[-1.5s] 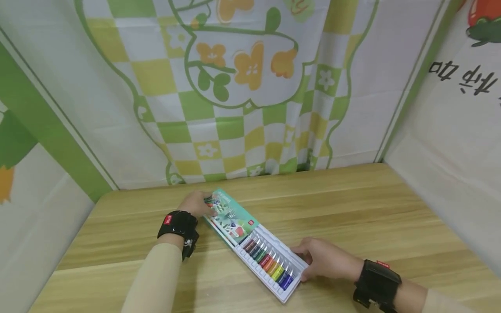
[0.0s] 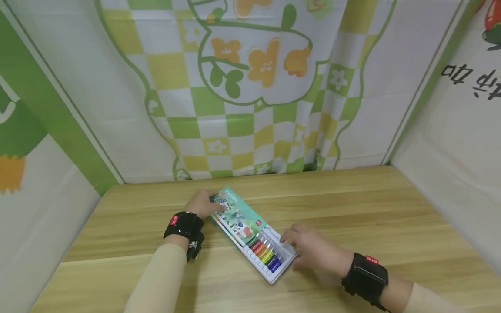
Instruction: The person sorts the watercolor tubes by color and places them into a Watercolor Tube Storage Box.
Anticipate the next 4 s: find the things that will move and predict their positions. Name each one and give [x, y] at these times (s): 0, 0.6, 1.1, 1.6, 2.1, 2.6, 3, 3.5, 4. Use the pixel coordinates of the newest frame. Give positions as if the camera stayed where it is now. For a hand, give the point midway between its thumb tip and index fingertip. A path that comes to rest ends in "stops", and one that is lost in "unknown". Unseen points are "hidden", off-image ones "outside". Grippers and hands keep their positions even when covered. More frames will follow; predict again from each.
white tray of watercolor tubes: [261, 246] [257, 243] [255, 241] [251, 235] [249, 233] [248, 231] [244, 228] hidden hidden
left hand: [216, 199] [216, 204] [216, 206] [217, 205] [216, 206] [216, 207] stops
right hand: [279, 252] [281, 252] [279, 250] [272, 243] [273, 238] [271, 239] [267, 236] stops

